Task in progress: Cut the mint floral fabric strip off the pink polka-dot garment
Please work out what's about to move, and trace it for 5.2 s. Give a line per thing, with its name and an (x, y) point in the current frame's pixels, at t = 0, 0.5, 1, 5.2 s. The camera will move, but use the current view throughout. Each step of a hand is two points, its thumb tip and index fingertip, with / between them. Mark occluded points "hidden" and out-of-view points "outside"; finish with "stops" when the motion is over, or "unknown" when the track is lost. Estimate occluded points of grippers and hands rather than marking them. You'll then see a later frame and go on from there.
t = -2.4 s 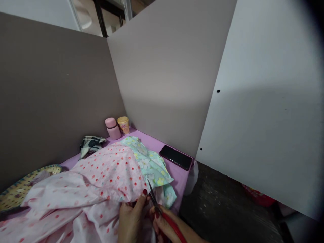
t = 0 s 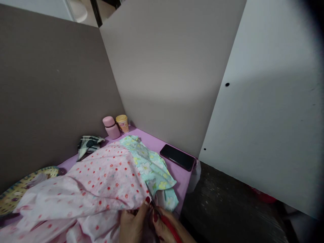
right hand: (154, 215)/(145, 221) (150, 224)/(154, 228) (153, 220)/(146, 222) (153, 218)/(144, 216)

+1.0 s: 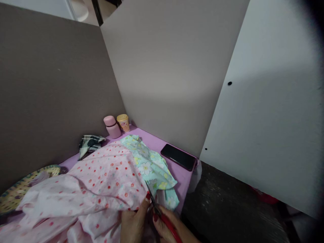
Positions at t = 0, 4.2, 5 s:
right hand: (154, 220)/(146, 221) (153, 217)/(145, 215) (162, 203)/(151, 227)

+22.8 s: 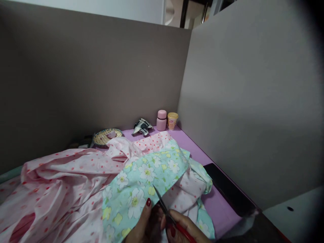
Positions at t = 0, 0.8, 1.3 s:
pink polka-dot garment with mint floral strip: (106, 187) (108, 185) (115, 181)

